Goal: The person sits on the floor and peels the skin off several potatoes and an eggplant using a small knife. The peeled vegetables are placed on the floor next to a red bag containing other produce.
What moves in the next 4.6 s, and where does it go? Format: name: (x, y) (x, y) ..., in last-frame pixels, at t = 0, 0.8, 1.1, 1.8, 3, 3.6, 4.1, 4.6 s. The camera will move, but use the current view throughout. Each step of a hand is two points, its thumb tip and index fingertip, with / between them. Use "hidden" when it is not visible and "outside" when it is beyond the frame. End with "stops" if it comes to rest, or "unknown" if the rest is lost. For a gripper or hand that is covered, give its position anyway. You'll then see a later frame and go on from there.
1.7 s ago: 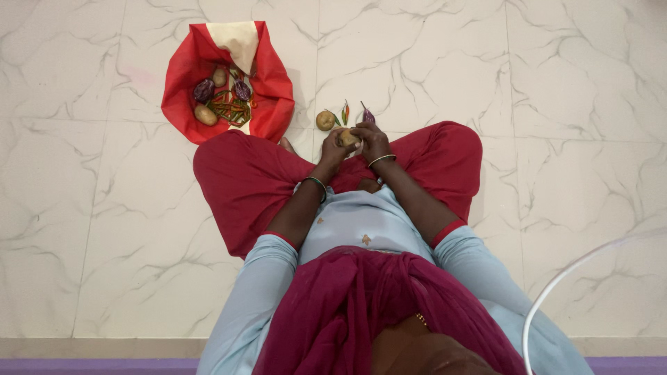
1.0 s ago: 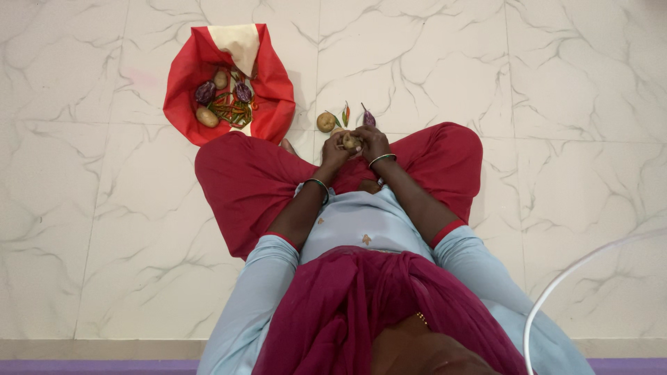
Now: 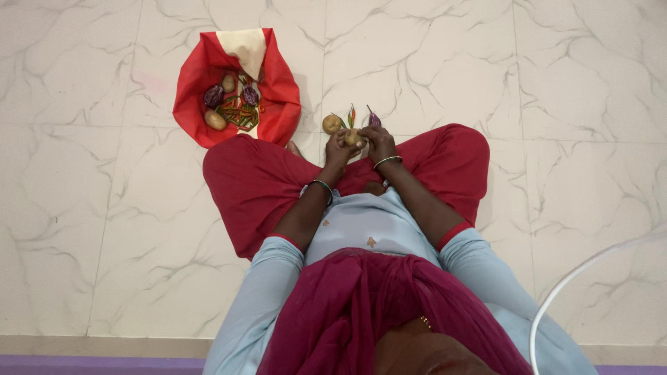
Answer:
right hand: (369, 137)/(361, 131) (372, 133)/(366, 126) (368, 136)/(361, 129) (368, 135)/(364, 128) (365, 137)/(357, 129) (363, 146)/(358, 139) (363, 149)/(353, 142) (362, 145)/(356, 137)

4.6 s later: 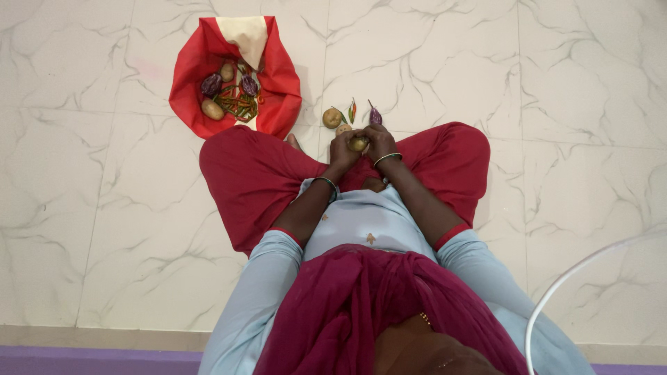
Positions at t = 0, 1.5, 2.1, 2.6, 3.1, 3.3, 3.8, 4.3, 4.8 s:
oval brown potato: (357, 143) (355, 131) (353, 126) (361, 135) (360, 135) (354, 132) stops
left hand: (365, 143)/(362, 132) (359, 133)/(349, 120) (356, 129)/(355, 121) (364, 142)/(359, 127) (366, 144)/(355, 127) (362, 137)/(349, 125) (361, 138)/(349, 128) (355, 130)/(348, 126) (355, 131)/(348, 124)
right hand: (364, 141)/(359, 133) (373, 132)/(367, 122) (369, 131)/(366, 123) (375, 129)/(370, 121) (377, 130)/(373, 121) (369, 133)/(366, 125) (369, 134)/(366, 125) (369, 130)/(367, 121) (367, 134)/(360, 127)

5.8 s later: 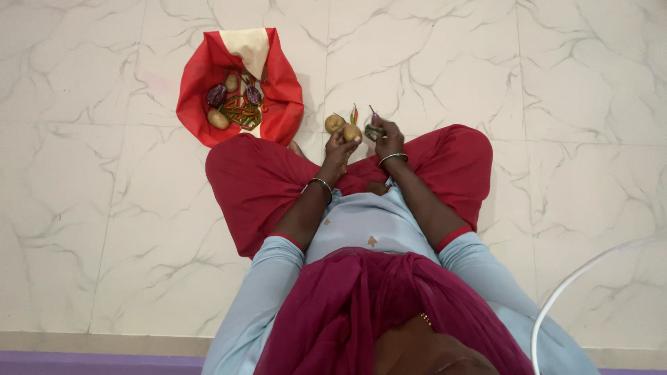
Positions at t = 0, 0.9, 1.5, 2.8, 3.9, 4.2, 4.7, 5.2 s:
right hand: (379, 133)/(376, 119) (372, 138)/(361, 130) (369, 140)/(359, 132) (375, 135)/(364, 125) stops

